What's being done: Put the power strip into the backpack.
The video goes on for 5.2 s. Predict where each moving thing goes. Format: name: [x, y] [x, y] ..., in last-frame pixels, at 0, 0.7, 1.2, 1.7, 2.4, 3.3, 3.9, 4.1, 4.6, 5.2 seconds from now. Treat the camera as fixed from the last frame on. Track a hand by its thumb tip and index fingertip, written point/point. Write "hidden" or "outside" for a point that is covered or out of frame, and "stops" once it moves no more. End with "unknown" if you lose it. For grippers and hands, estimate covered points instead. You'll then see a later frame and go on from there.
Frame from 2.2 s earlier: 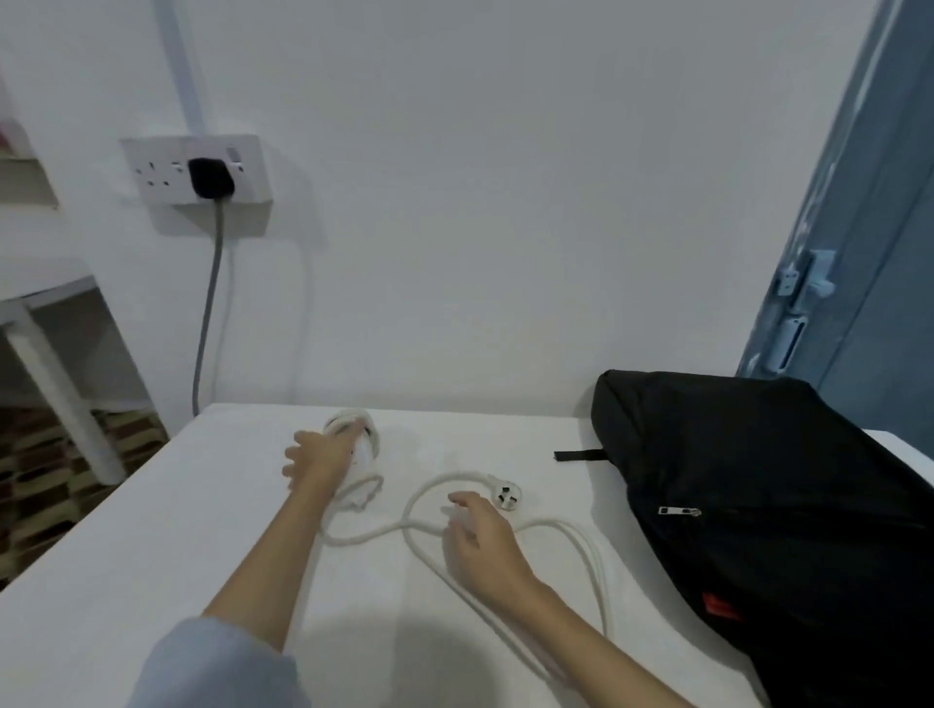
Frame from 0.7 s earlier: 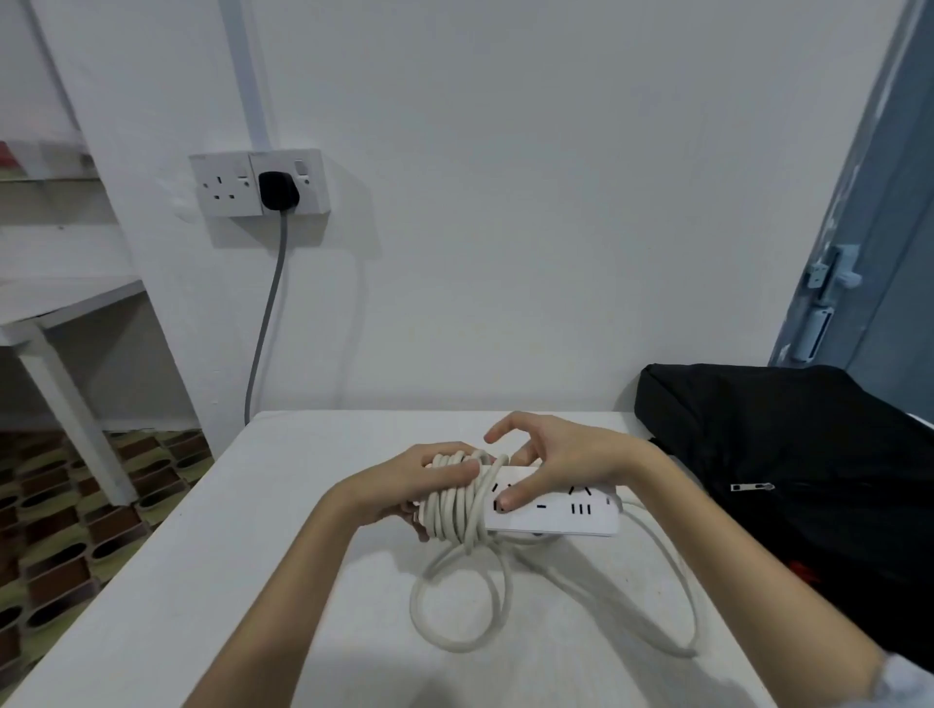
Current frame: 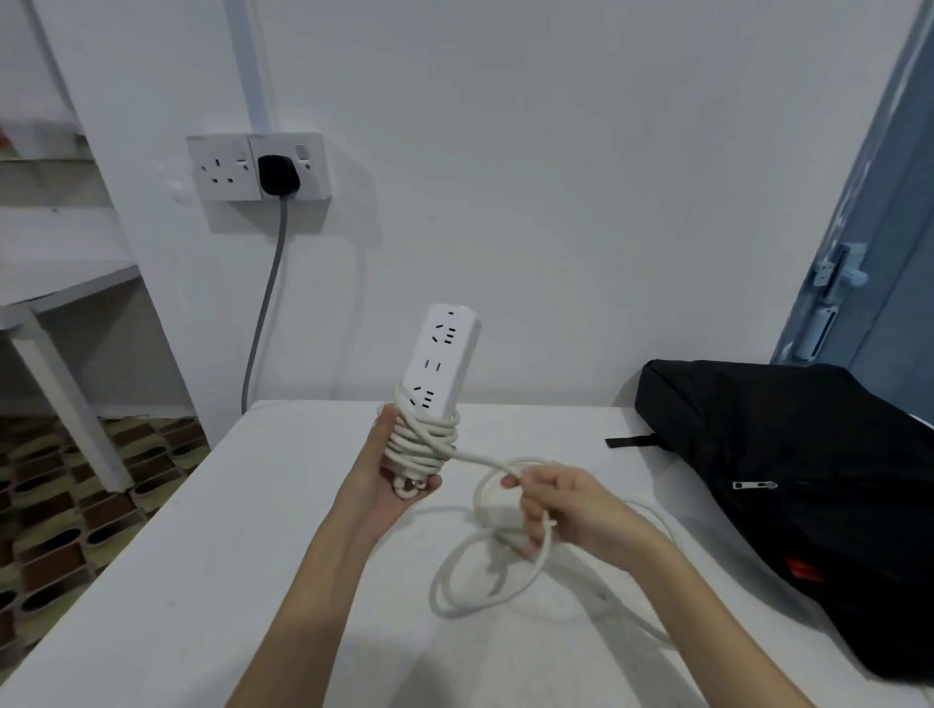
white power strip with cord: [432, 397] [476, 485] [467, 481] [453, 449] [463, 515] [472, 489] [458, 472] [442, 486] [455, 545] [469, 541]
left hand: [405, 410]/[447, 424] [429, 472]/[456, 466] [457, 471]/[465, 442] [431, 455]/[463, 462] [430, 480]/[449, 487] [444, 471]/[464, 456] [434, 464]/[482, 477] [405, 457]/[471, 488] [448, 531]/[460, 525] [491, 532]/[492, 481]
right hand: [510, 488]/[503, 492] [543, 439]/[560, 450] [468, 444]/[466, 463] [535, 471]/[557, 506] [537, 479]/[576, 478] [519, 484]/[561, 502] [561, 481]/[608, 519] [544, 494]/[602, 506] [525, 497]/[577, 493] [473, 461]/[485, 478]

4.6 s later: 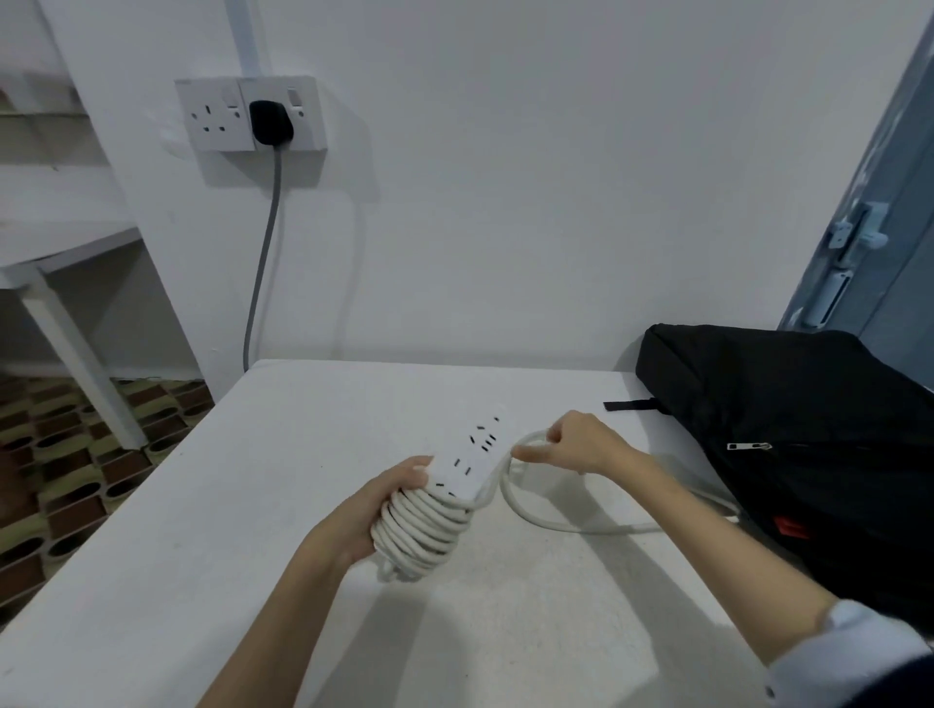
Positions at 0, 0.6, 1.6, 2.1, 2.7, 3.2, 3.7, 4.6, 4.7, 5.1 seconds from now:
white power strip with cord: [447, 496] [459, 492] [402, 431] [417, 449] [473, 493] [457, 452] [433, 431] [483, 507] [479, 504] [482, 494]
left hand: [437, 481]/[452, 478] [480, 483]/[485, 436] [369, 399]/[413, 424] [406, 407]/[417, 447] [480, 445]/[491, 487] [417, 416]/[476, 452] [411, 393]/[441, 428] [490, 451]/[507, 480] [478, 450]/[500, 477] [475, 439]/[499, 454]
right hand: [518, 454]/[569, 450] [464, 415]/[477, 433] [556, 449]/[570, 479] [604, 401]/[608, 418] [487, 421]/[485, 425] [522, 431]/[509, 433] [551, 457]/[580, 482] [503, 422]/[509, 442] [510, 425]/[500, 438] [536, 420]/[528, 427]

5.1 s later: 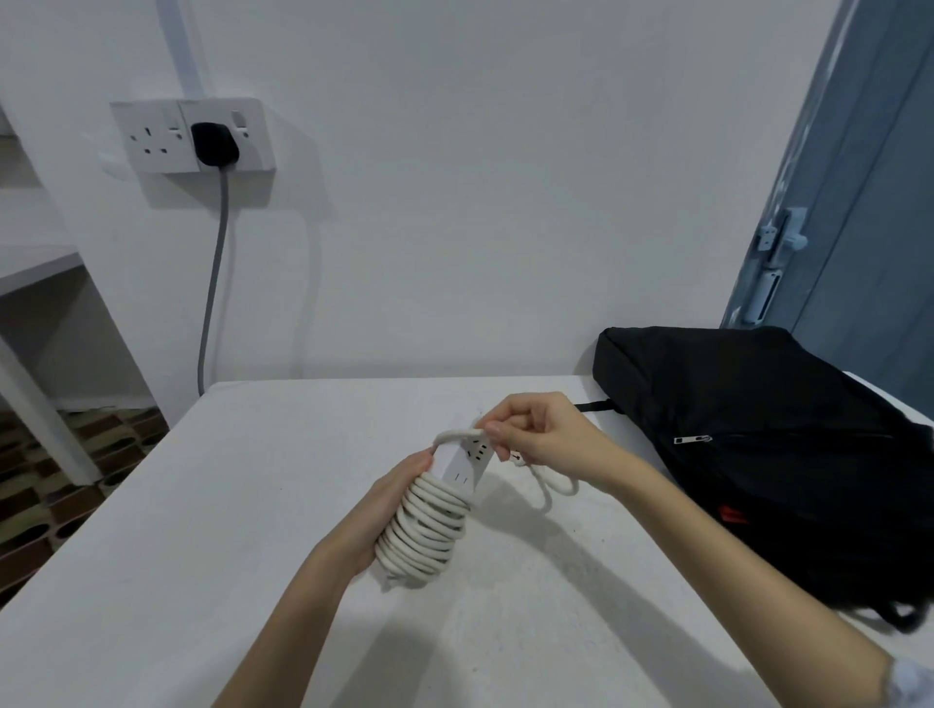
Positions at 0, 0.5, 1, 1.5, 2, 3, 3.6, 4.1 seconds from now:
white power strip with cord: [438, 504] [408, 466] [413, 484] [454, 519] [476, 492] [667, 481] [741, 453] [861, 463]
left hand: [430, 450]/[456, 463] [399, 421]/[402, 470] [389, 439]/[433, 467] [449, 464]/[473, 502] [441, 445]/[491, 486] [645, 430]/[663, 435] [732, 399]/[708, 369] [814, 415]/[802, 388]
right hand: [485, 427]/[479, 434] [516, 444]/[533, 495] [513, 454]/[580, 450] [453, 422]/[455, 435] [494, 440]/[488, 433] [680, 409]/[677, 414] [751, 384]/[729, 388] [867, 375]/[839, 381]

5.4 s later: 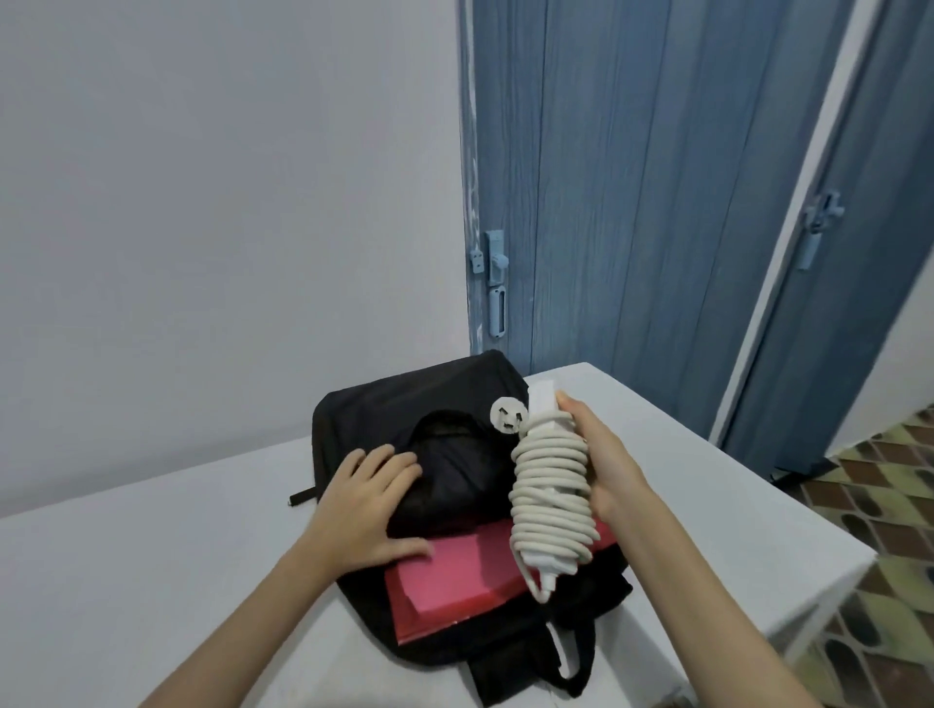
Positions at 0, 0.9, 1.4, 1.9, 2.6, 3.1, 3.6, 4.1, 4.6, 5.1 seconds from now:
white power strip with cord: [552, 486] [420, 456] [418, 459] [407, 427] hidden hidden hidden hidden hidden hidden
black backpack: [460, 504] [477, 449] [479, 466] [476, 470] [463, 484] [413, 507] [358, 514] [344, 523] stops
left hand: [437, 532]/[411, 474] [396, 333]/[386, 329] [394, 355]/[384, 351] [399, 369]/[390, 363] [347, 420]/[345, 450] [276, 506]/[267, 516] [207, 534]/[193, 544] [240, 532]/[246, 512] [403, 633]/[396, 622] [194, 699]/outside
right hand: [551, 396]/[559, 438] [397, 392]/[409, 404] [411, 543]/[435, 441] [378, 443]/[424, 423] [610, 423]/[595, 436] [503, 463]/[497, 449] [485, 483]/[483, 483] [460, 670]/[468, 678] [441, 648]/[417, 620] [411, 640]/[415, 623]

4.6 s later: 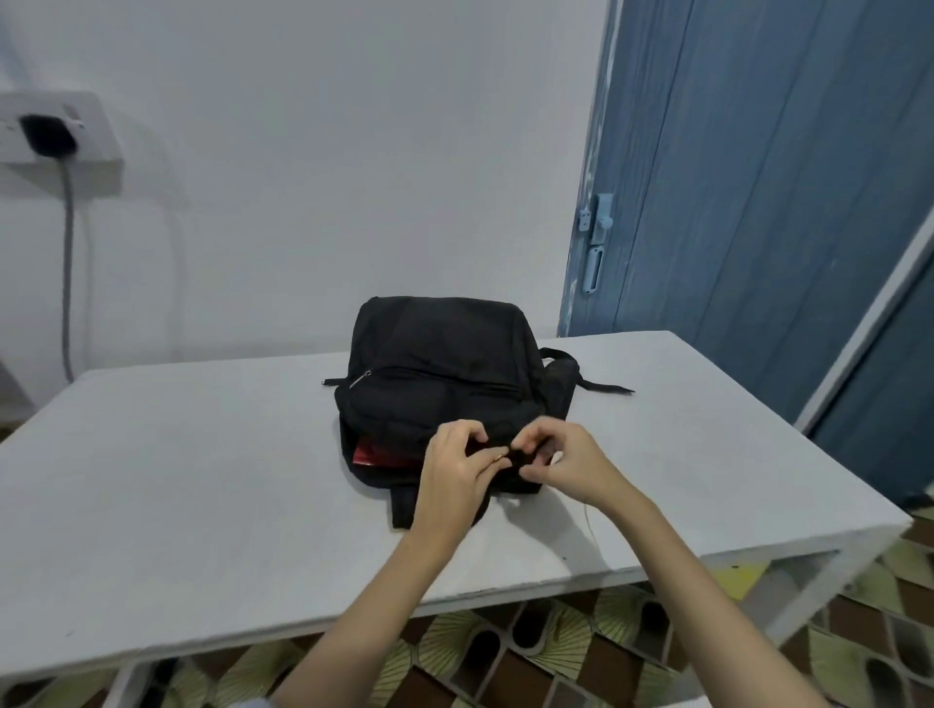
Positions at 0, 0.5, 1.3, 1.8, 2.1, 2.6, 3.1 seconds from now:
black backpack: [450, 394] [448, 403] [455, 398] [453, 402] [425, 344] [420, 271] [418, 279]
left hand: [502, 453]/[496, 451] [370, 460]/[356, 476] [336, 371]/[327, 376] [365, 382]/[372, 394] [352, 324]/[365, 339] [307, 229]/[303, 226] [418, 290]/[373, 246]
right hand: [524, 472]/[513, 448] [500, 471]/[503, 464] [432, 483]/[424, 470] [524, 395]/[530, 411] [501, 314]/[501, 321] [500, 226]/[507, 226] [448, 283]/[470, 254]

